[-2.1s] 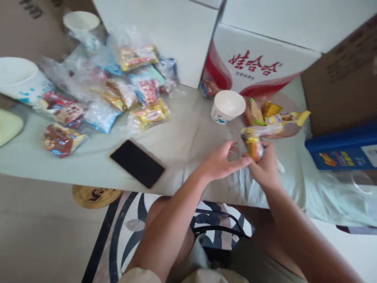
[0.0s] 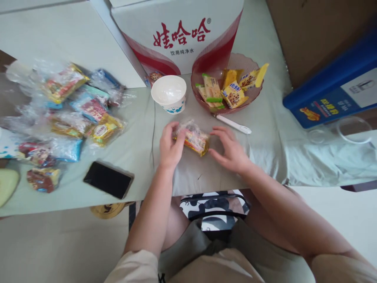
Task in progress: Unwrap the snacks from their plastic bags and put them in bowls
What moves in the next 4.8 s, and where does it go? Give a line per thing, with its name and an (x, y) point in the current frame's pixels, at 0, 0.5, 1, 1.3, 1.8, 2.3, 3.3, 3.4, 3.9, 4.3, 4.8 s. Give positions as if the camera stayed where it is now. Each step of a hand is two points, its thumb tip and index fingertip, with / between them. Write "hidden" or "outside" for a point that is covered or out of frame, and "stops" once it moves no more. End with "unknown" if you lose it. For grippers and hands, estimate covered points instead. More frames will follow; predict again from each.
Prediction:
clear plastic snack bag: (191, 137) (189, 137) (200, 137) (201, 137) (201, 144) (203, 148) (198, 150) (197, 151) (193, 148) (190, 145) (183, 142)
yellow snack bars: (194, 140) (205, 144) (202, 142) (204, 141) (203, 145) (206, 146) (200, 149) (199, 150) (192, 150) stops
small black and yellow snack bar: hidden hidden hidden hidden hidden hidden hidden hidden hidden (195, 136) (188, 148)
left hand: (185, 130)/(180, 126) (170, 134)/(171, 134) (184, 134)/(181, 129) (177, 131)/(178, 134) (181, 136)/(183, 133) (194, 147)/(193, 140) (187, 132)/(189, 139) (185, 129)/(187, 137) (183, 122)/(180, 132) (175, 120)/(174, 132) (159, 122)/(159, 129)
right hand: (212, 148)/(209, 134) (219, 140)/(213, 139) (219, 140)/(217, 132) (226, 134)/(223, 136) (222, 140)/(220, 143) (224, 139)/(219, 140) (216, 145)/(209, 141) (214, 146)/(206, 143) (202, 151)/(195, 144) (196, 150)/(189, 146) (192, 148)/(187, 144)

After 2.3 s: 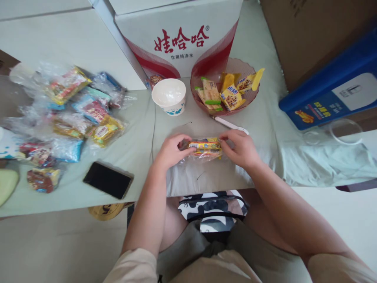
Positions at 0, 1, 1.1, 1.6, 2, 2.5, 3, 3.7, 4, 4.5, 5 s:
clear plastic snack bag: (202, 149) (197, 151) (196, 152) (192, 149) (189, 147) (182, 144) (183, 148) (179, 169) (182, 169) (177, 162) (139, 173)
yellow snack bars: (204, 148) (199, 150) (198, 152) (191, 152) (191, 153) (194, 153) (262, 115) (186, 111) (148, 116) (184, 98) (217, 82)
small black and yellow snack bar: hidden hidden hidden hidden (194, 137) (188, 149) (188, 149) (188, 149) (188, 149) (188, 149) hidden
left hand: (193, 149)/(192, 142) (187, 133)/(189, 141) (184, 131)/(186, 138) (182, 124)/(180, 133) (175, 122)/(173, 134) (159, 124)/(159, 131) (155, 129)/(153, 137) (172, 143)/(176, 152) (166, 148)/(176, 150) (164, 151)/(170, 158) (137, 156)/(144, 166)
right hand: (222, 141)/(218, 141) (215, 146)/(208, 143) (213, 147)/(204, 145) (201, 153)/(194, 146) (195, 152)/(189, 148) (191, 149)/(186, 145) (247, 118)/(243, 119) (131, 139)/(146, 123) (109, 136)/(119, 120) unknown

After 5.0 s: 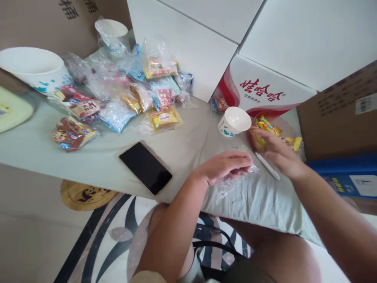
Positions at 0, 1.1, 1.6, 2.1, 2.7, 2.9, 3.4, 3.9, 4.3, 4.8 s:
clear plastic snack bag: (234, 175) (246, 162) (253, 182) (259, 180) (256, 171) (262, 176) (258, 172) (252, 171) (257, 173) (259, 185)
small black and yellow snack bar: hidden (282, 159) (281, 124) stops
left hand: (254, 161)/(241, 171) (215, 128)/(214, 139) (252, 151)/(235, 162) (252, 156)/(240, 150) (250, 145)/(239, 142) (254, 158)/(242, 140) (243, 148)/(230, 129) (236, 150)/(233, 145) (240, 146)/(234, 147) (238, 148)/(233, 149)
right hand: (260, 151)/(256, 132) (292, 167)/(295, 161) (260, 163)/(263, 141) (278, 173)/(276, 176) (278, 179)/(275, 167) (288, 172)/(287, 166) (290, 174)/(289, 170) (282, 176)/(278, 173) (285, 181)/(282, 181) (291, 187)/(274, 189)

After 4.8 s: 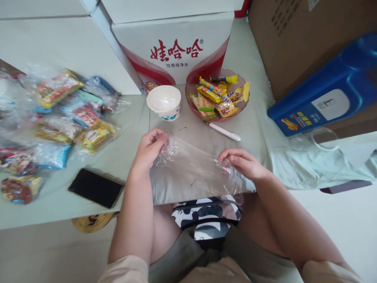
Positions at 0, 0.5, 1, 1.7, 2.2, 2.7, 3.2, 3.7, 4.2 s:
clear plastic snack bag: (197, 167) (217, 199) (208, 186) (196, 150) (198, 161) (197, 157) (197, 149) (202, 152) (201, 152)
left hand: (168, 136)/(164, 140) (195, 151)/(189, 154) (180, 158)/(175, 145) (200, 153)/(198, 147) (186, 150)/(181, 150) (193, 148)/(182, 134) (193, 144)/(191, 141) (192, 144)/(189, 151) (189, 152)/(188, 142)
right hand: (224, 158)/(218, 163) (201, 169)/(197, 165) (201, 160)/(201, 161) (202, 152)/(203, 145) (215, 151)/(214, 156) (205, 152)/(211, 131) (204, 151)/(204, 152) (214, 147)/(215, 150) (217, 156)/(215, 139)

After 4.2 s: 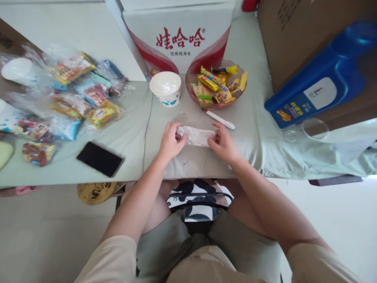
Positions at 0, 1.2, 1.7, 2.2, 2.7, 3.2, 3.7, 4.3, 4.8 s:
clear plastic snack bag: (196, 137) (173, 137) hidden hidden hidden hidden hidden hidden hidden
white utility knife: (220, 119) (220, 119) (220, 119) (220, 119) (220, 119) (220, 119) (220, 119) (222, 119) (214, 166)
clear plastic snack bag: (104, 115) (104, 115) (104, 115) (134, 130) (164, 146) (197, 146) (198, 150) (199, 155) (186, 149)
golden yellow snack packets: (104, 115) (104, 115) (104, 115) (131, 128) (160, 141) (196, 147) (197, 152) (197, 154) (185, 150)
left hand: (185, 136)/(184, 126) (174, 135)/(171, 137) unknown
right hand: (210, 141)/(211, 125) (208, 162)/(204, 158) (209, 160)/(207, 163) (209, 162)/(209, 163) (204, 164)/(203, 157) (200, 166)/(201, 167) (205, 158)/(204, 144) (228, 129)/(228, 121) (227, 178)/(227, 187)

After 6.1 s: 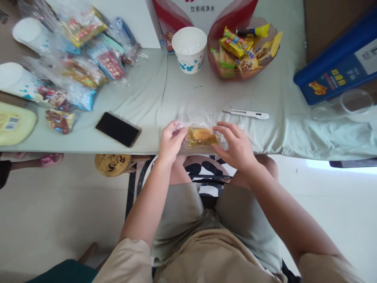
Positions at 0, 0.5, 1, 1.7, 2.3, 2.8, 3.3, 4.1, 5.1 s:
clear plastic snack bag: (199, 135) (210, 127) (198, 122) (187, 126) (194, 115) (184, 144) (201, 138) hidden (206, 173)
golden yellow snack packets: (202, 137) (217, 129) (197, 123) (200, 134) (247, 38) (248, 35) stops
left hand: (189, 128)/(182, 127) (205, 114)/(204, 127) (186, 105)/(183, 123) (175, 108)/(171, 127) (172, 112)/(168, 119) (170, 134)/(160, 140) (178, 131)/(172, 134) unknown
right hand: (217, 142)/(214, 131) (221, 129)/(220, 118) (205, 141)/(206, 127) (202, 141)/(196, 127) (224, 66)/(243, 10) (198, 142)/(186, 131) (228, 145)/(231, 151) (207, 197)/(206, 179) (234, 168)/(236, 153)

